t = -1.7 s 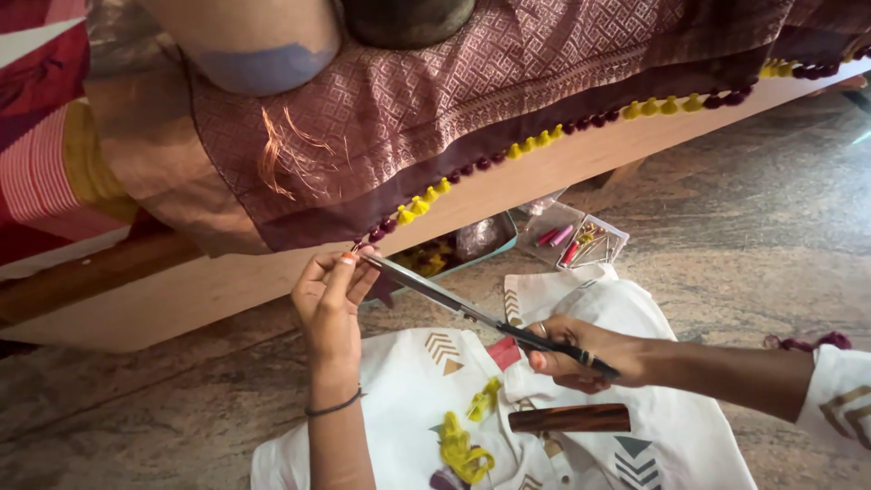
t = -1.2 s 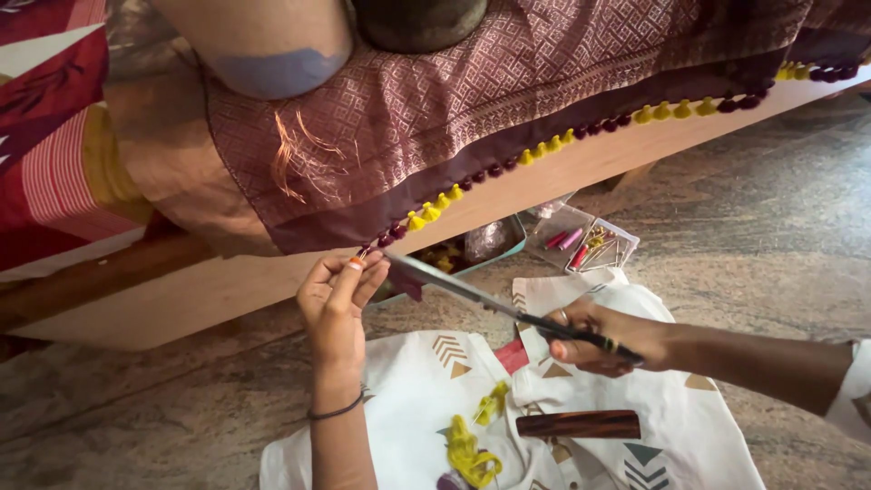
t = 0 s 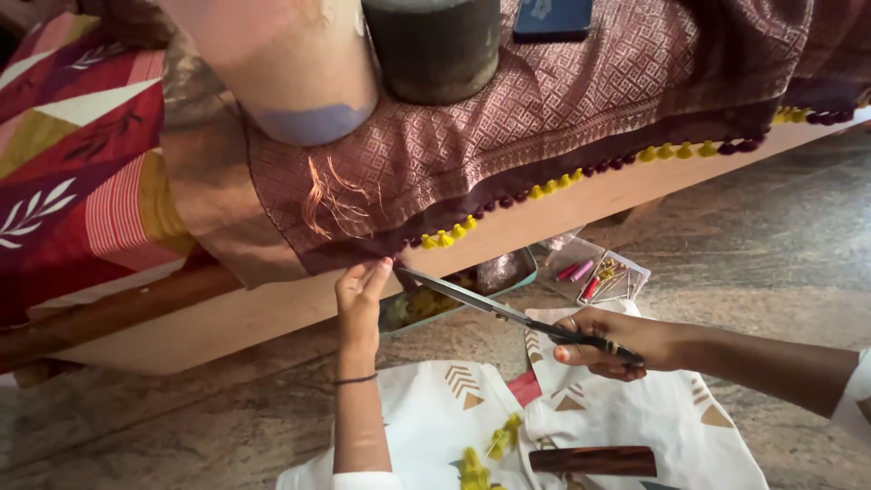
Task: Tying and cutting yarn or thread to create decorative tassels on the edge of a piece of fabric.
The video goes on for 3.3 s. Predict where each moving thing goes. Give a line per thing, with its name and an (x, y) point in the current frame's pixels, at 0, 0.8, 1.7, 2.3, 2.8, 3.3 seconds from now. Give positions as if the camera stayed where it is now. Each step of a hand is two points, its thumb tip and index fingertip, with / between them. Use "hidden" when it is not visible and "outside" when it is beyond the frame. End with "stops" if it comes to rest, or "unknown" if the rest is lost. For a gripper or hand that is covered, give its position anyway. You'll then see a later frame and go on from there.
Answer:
black-handled scissors: (528, 323) (526, 271) (513, 265) (503, 265) (513, 269) hidden
short maroon thread bundle: (403, 302) (392, 301) (402, 314) (405, 310) (420, 331) (433, 343)
left hand: (386, 264)/(387, 261) (384, 282)/(401, 282) (388, 289)/(403, 285) (393, 287)/(409, 286) (400, 291)/(412, 290) (421, 314)/(437, 316)
right hand: (555, 353)/(586, 357) (558, 320)/(581, 290) (547, 316)/(552, 269) (538, 305)/(542, 273) (555, 310)/(557, 287) outside/(554, 460)

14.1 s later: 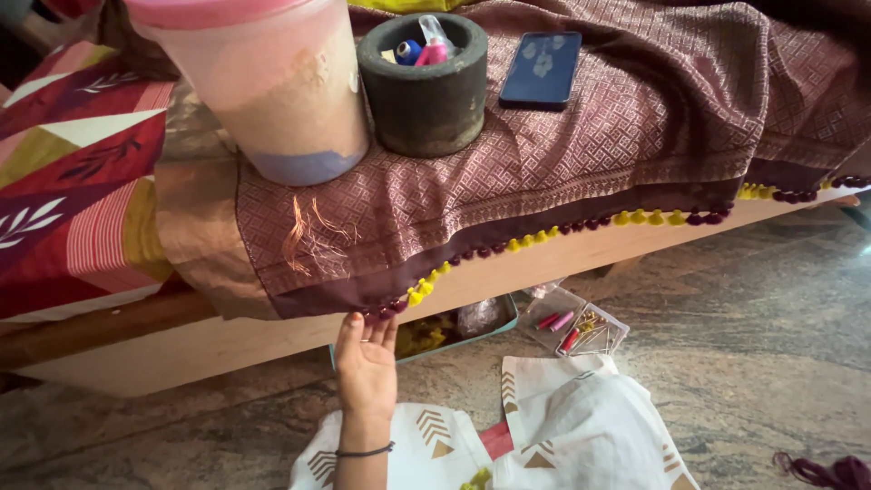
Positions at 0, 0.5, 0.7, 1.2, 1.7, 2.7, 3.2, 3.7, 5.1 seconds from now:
short maroon thread bundle: hidden hidden hidden hidden hidden hidden (385, 334) (385, 370) (409, 344)
sewing needle: hidden hidden hidden hidden (388, 341) hidden hidden hidden (379, 282)
left hand: (355, 320)/(361, 314) (371, 317)/(376, 308) (372, 317)/(375, 308) (348, 317)/(350, 305) (357, 315)/(359, 323) (361, 320)/(361, 329) (355, 321)/(356, 326) (362, 322)/(365, 320) (373, 308)/(388, 296)

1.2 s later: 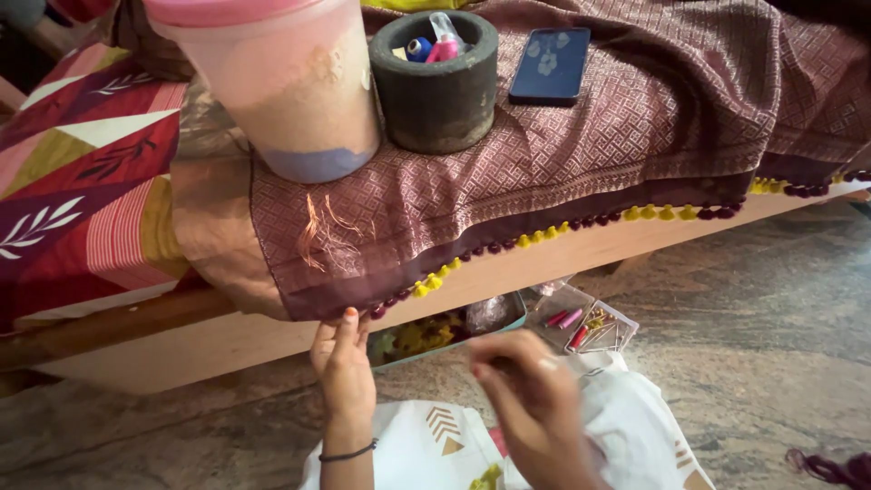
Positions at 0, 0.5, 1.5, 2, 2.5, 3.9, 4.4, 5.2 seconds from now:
short maroon thread bundle: hidden hidden hidden (385, 333) (386, 369) (409, 343) (420, 354) (390, 225)
sewing needle: hidden (389, 340) hidden hidden hidden (379, 280) (386, 217) (398, 109)
left hand: (348, 316)/(350, 304) (358, 314)/(360, 322) (362, 319)/(361, 328) (356, 320)/(356, 325) (363, 321)/(366, 319) (373, 307)/(389, 295) (366, 307)/(390, 299) (378, 305)/(405, 299)
right hand: (481, 374)/(476, 360) (395, 344)/(392, 339) (382, 333)/(381, 328) (378, 327)/(377, 324) (376, 319)/(381, 302) (379, 265)/(376, 265) (379, 281)/(372, 292) (405, 77)/(408, 78)

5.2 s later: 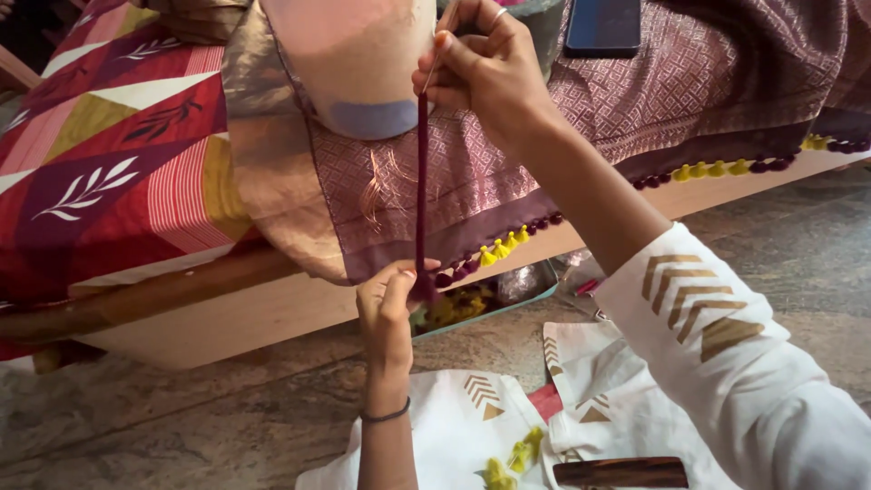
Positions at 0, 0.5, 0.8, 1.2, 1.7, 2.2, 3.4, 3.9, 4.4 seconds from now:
brown comb: (621, 472) (621, 472) (621, 472) (621, 472) (621, 472) (590, 460) (532, 317) (505, 320) (608, 425)
short maroon thread bundle: (422, 191) (416, 279) (421, 331) (408, 302) (415, 300) (415, 314) (430, 315) stops
left hand: (408, 274)/(434, 268) (405, 278)/(388, 282) (404, 293)/(392, 311) (402, 295)/(389, 316) (398, 294)/(407, 299) (407, 281)/(418, 284) (415, 278)/(423, 285) (421, 281)/(433, 291) (428, 301)/(439, 303)
right hand: (441, 32)/(444, 33) (495, 220)/(488, 224) (445, 410)/(445, 412) (415, 277)/(404, 292) (416, 303)/(428, 315) (584, 456)/(586, 446) (492, 313)/(493, 315) (479, 331)/(466, 329) (453, 302)/(449, 312)

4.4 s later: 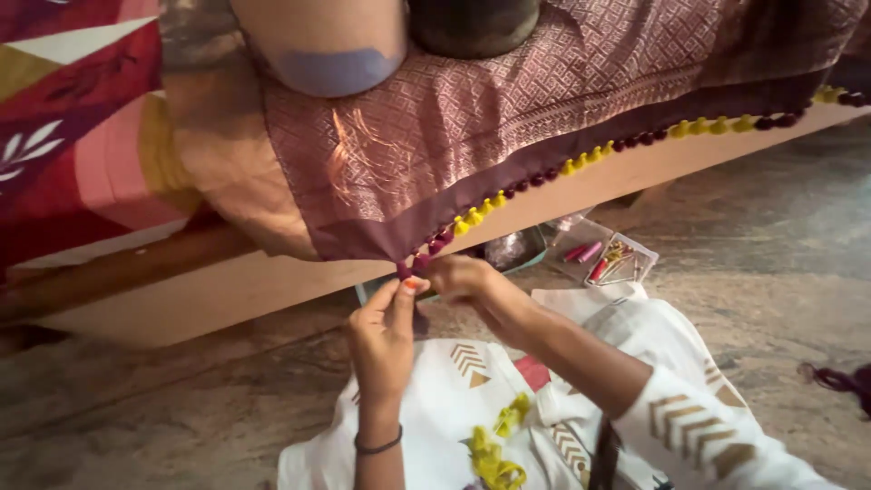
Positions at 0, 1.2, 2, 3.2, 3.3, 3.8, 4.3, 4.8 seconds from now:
short maroon thread bundle: (412, 299) (393, 287) (396, 282) (399, 297) (402, 302) (379, 282) (395, 299) (398, 302)
left hand: (407, 282)/(420, 283) (385, 270)/(385, 274) (387, 266)/(391, 274) (387, 270)/(386, 275) (389, 278)/(385, 275) (364, 281)/(373, 265) (379, 276)/(391, 271) (377, 275)/(390, 273)
right hand: (435, 281)/(432, 291) (463, 252)/(408, 251) (462, 247)/(407, 250) (442, 255)/(410, 271) (419, 263)/(396, 272) (376, 279)/(365, 279) (511, 225)/(472, 220) (495, 233)/(445, 218)

